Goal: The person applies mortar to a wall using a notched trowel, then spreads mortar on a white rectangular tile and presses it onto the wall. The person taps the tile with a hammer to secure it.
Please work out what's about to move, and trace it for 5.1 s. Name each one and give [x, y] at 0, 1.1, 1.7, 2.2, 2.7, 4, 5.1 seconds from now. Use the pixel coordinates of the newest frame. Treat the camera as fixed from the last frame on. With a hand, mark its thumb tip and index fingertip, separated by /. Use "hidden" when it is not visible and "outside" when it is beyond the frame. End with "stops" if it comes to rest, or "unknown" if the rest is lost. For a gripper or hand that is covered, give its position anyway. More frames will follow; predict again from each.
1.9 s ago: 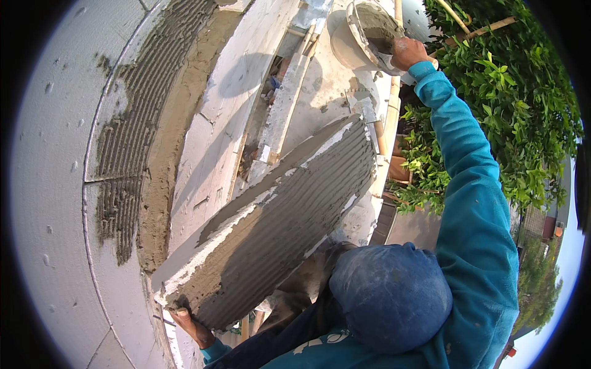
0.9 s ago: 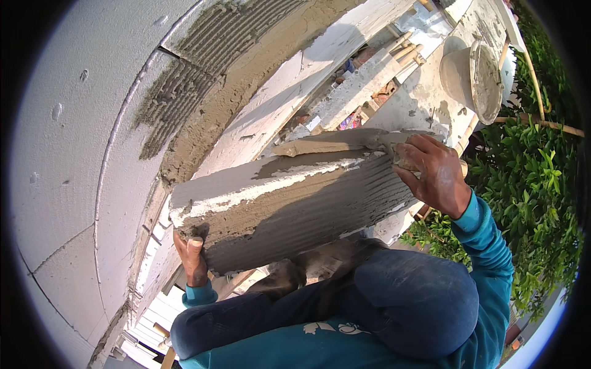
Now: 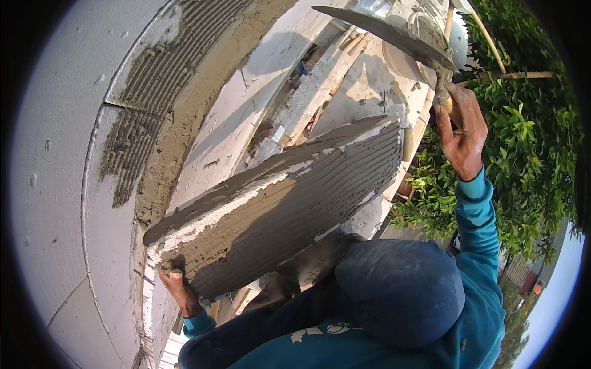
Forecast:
pointed trowel with wooden handle: [411, 48] [383, 90] [261, 184] [299, 177] [352, 150] [443, 80] [443, 80]
white rectangular block tile: [282, 203] [275, 212] [257, 221] [270, 215] [275, 203] [291, 190] [250, 107]
left hand: [175, 271]/[162, 251] [176, 270]/[161, 253] [181, 267]/[165, 249] [175, 270]/[160, 251] [169, 268]/[156, 250] [167, 257]/[169, 243] [131, 231]/[139, 214]
right hand: [441, 112]/[447, 91] [429, 122]/[426, 105] [293, 213]/[264, 194] [356, 189]/[343, 173] [391, 177]/[385, 161] [405, 164]/[392, 160] [388, 3]/[379, 11]

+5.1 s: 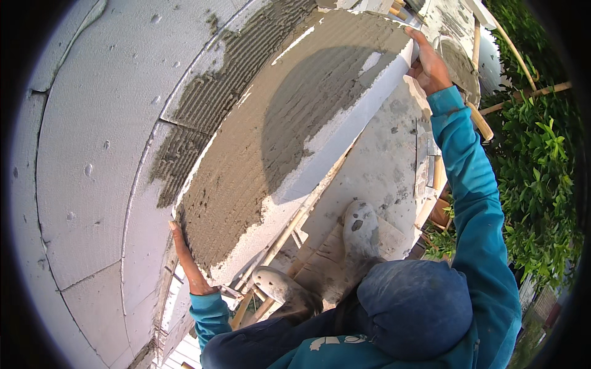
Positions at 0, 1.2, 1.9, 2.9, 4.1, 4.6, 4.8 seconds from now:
white rectangular block tile: [286, 134] [237, 86] [226, 87] [242, 73] [232, 76] [227, 80] [226, 88]
left hand: [171, 228]/[180, 216] [162, 227]/[165, 214] [182, 200]/[184, 219] [182, 202]/[175, 196] [169, 232]/[158, 227] [175, 225]/[165, 224] [177, 219]/[168, 218]
right hand: [407, 31]/[401, 39] [281, 17]/[317, 10] outside [395, 146]/[404, 136] [452, 121]/[457, 117] [470, 118]/[475, 114] [482, 120]/[483, 124]

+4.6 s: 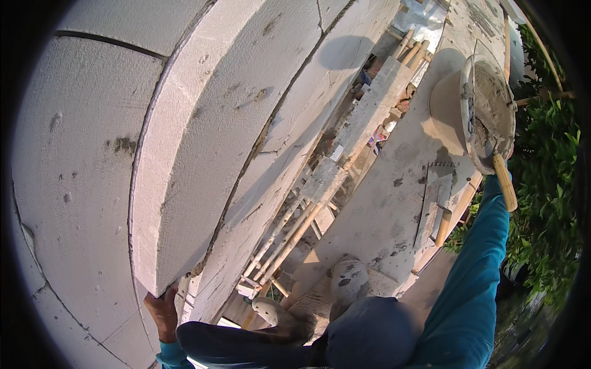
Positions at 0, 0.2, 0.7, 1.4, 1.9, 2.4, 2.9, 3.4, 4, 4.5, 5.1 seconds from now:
white rectangular block tile: [203, 125] [199, 142] [192, 182] [177, 176] [190, 156] [186, 154] [168, 182] [170, 206] [169, 205] [170, 200] [166, 204]
red and gray claw hammer: hidden [521, 122] hidden hidden [332, 166] [275, 144] [259, 199] [238, 221] outside outside outside
left hand: [174, 286]/[167, 282] [175, 283]/[169, 279] [182, 271]/[173, 264] [184, 259]/[168, 258] [182, 263]/[163, 259] [184, 261]/[168, 256] [184, 261]/[171, 265] [187, 260]/[174, 261] stops
right hand: [496, 138]/[503, 133] [510, 144]/[511, 146] [552, 235]/[554, 224] unknown

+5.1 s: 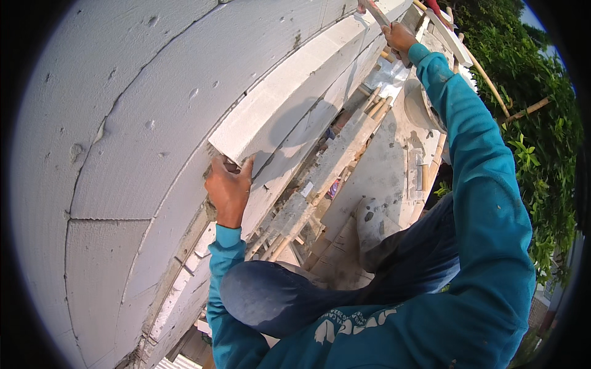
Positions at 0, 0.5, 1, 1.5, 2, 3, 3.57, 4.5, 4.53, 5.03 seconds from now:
white rectangular block tile: [282, 90] [274, 102] [265, 109] [262, 113] [275, 97] [278, 98] [292, 79] [288, 84] [288, 83] [269, 103]
red and gray claw hammer: [380, 18] [314, 193] [250, 206] [249, 219] [295, 217] [309, 88] [371, 97] [328, 105] [329, 104] [336, 118]
left hand: [251, 160]/[230, 163] [249, 164]/[222, 169] [248, 164]/[217, 180] [243, 165]/[213, 172] [245, 164]/[216, 166] [244, 163]/[222, 156] [240, 164]/[222, 155] [234, 168]/[217, 160] [234, 168]/[217, 160] [240, 167]/[219, 158]
right hand: [380, 27]/[387, 38] [347, 210]/[345, 195] [271, 227]/[264, 202] [281, 231]/[267, 208] [326, 227]/[315, 206] [331, 130]/[336, 122] [362, 87]/[357, 90] [318, 105]/[314, 109] [319, 105]/[315, 110] [322, 118]/[318, 120]

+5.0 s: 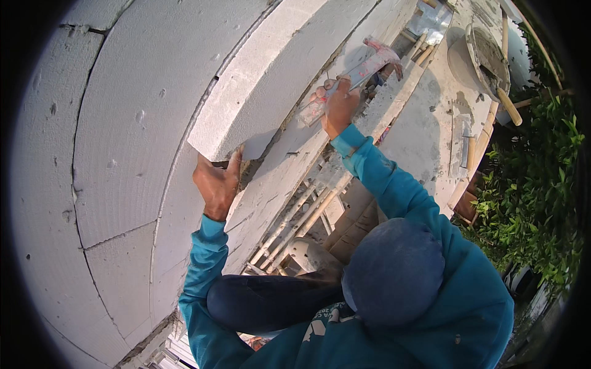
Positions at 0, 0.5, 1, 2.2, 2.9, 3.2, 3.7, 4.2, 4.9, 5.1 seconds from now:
white rectangular block tile: [263, 74] [264, 79] [269, 75] [289, 50] [297, 38] [294, 38] [295, 39] [288, 44] [258, 76] [258, 76]
red and gray claw hammer: [356, 78] [340, 88] [336, 34] outside [368, 29] [363, 27] [362, 37] [355, 63] [337, 87] [354, 93]
left hand: [239, 153]/[216, 145] [243, 150]/[220, 142] [250, 146]/[228, 148] [237, 150]/[219, 140] [232, 151]/[219, 147] [231, 153]/[218, 147] [233, 153]/[216, 146] [236, 153]/[217, 144] [243, 150]/[220, 142] [243, 149]/[221, 144]
right hand: [337, 80]/[333, 82] [330, 92]/[326, 92] [352, 61]/[362, 51] outside [355, 34]/[354, 38] [347, 33]/[345, 37] [349, 42]/[345, 46] [338, 68]/[337, 71] [324, 95]/[320, 99] [336, 102]/[333, 103]

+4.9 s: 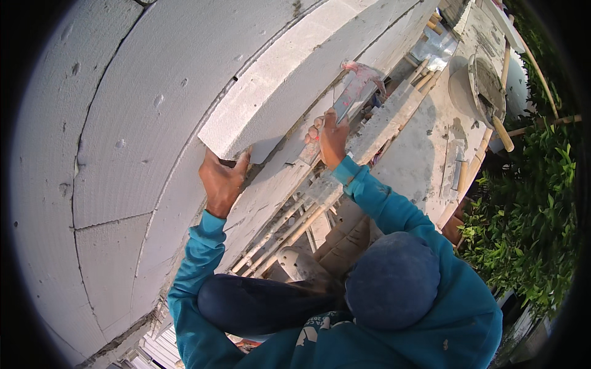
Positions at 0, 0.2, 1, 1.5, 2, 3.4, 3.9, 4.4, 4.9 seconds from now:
pointed trowel with wooden handle: [493, 118] [493, 118] [493, 118] [493, 118] [493, 118] [493, 118] [493, 118] [493, 116] [489, 138]
white rectangular block tile: [272, 83] [274, 82] [293, 75] [306, 69] [307, 66] [299, 71] stops
red and gray claw hammer: [344, 103] [359, 111] [338, 119] [341, 166] [262, 193] [413, 162] [417, 167] [413, 171] [413, 171]
left hand: [248, 153]/[226, 142] [248, 152]/[226, 144] [253, 150]/[232, 147] [240, 154]/[212, 144] [239, 147]/[210, 124] [246, 200]/[240, 199] [246, 200]/[252, 210] [240, 206]/[248, 214] [240, 203]/[247, 212]
right hand: [330, 109]/[326, 113] [342, 118]/[339, 118] [327, 139]/[326, 136] [363, 190]/[364, 168] [301, 209]/[284, 187] [415, 185]/[427, 174] [419, 182]/[430, 173] [494, 136]/[504, 129] [490, 164]/[499, 157]

